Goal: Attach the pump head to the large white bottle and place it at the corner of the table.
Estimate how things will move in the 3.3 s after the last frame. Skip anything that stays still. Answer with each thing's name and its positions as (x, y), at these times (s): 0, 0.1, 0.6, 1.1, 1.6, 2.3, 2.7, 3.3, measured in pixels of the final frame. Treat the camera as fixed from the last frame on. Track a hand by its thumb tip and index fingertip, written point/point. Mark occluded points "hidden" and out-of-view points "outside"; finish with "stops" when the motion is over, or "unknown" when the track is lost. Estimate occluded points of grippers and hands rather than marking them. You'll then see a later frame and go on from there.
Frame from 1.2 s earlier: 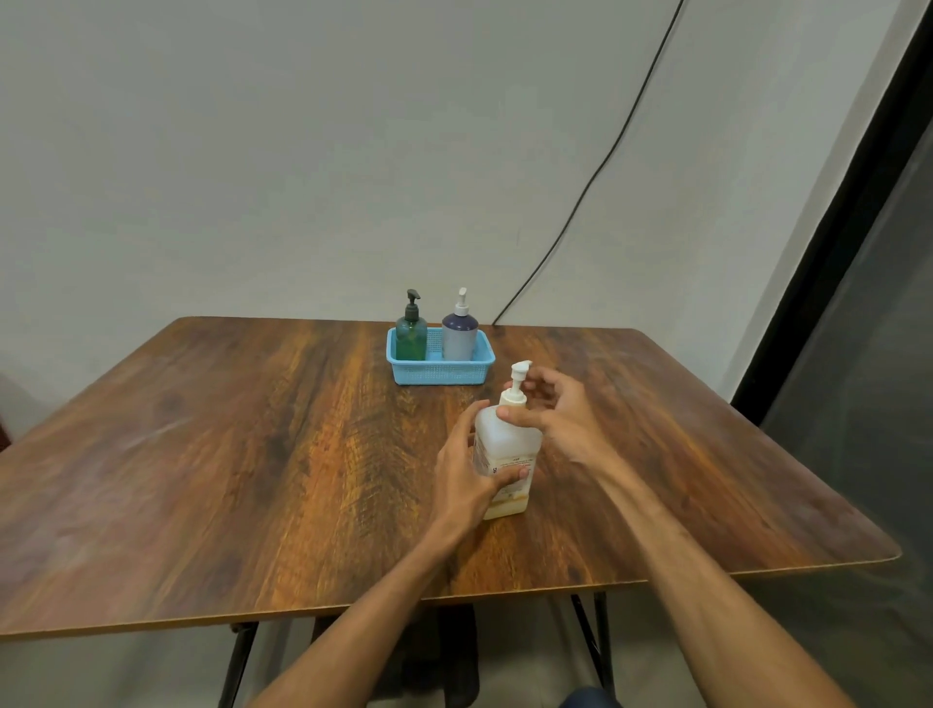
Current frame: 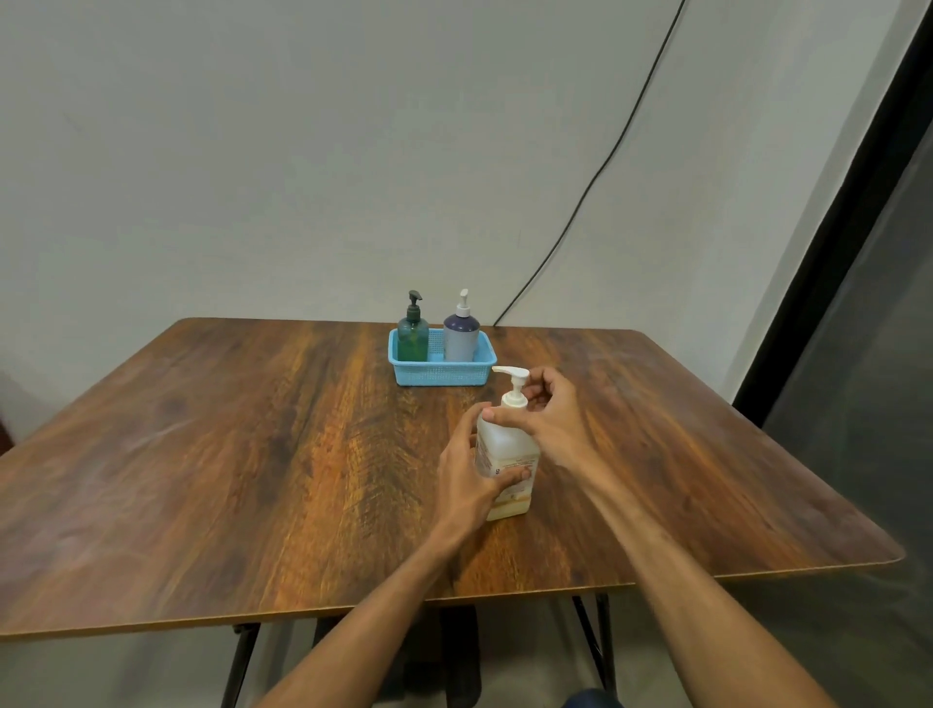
large white bottle: (507, 463) (508, 463) (508, 463) (509, 463) (500, 407) (580, 264) (621, 287) (629, 315)
white pump head: (516, 384) (516, 384) (516, 384) (517, 386) (503, 352) (583, 224) (621, 257) (632, 288)
left hand: (531, 466)/(493, 406) (532, 466)/(489, 403) (529, 468)/(490, 405) (527, 493)/(482, 404) (497, 434)/(485, 378) (578, 277)/(567, 246) (623, 304)/(608, 282) (626, 329)/(614, 312)
right hand: (487, 414)/(513, 387) (497, 416)/(509, 384) (500, 416)/(509, 392) (521, 462)/(537, 398) (494, 436)/(504, 380) (576, 286)/(583, 255) (621, 294)/(623, 274) (629, 320)/(631, 297)

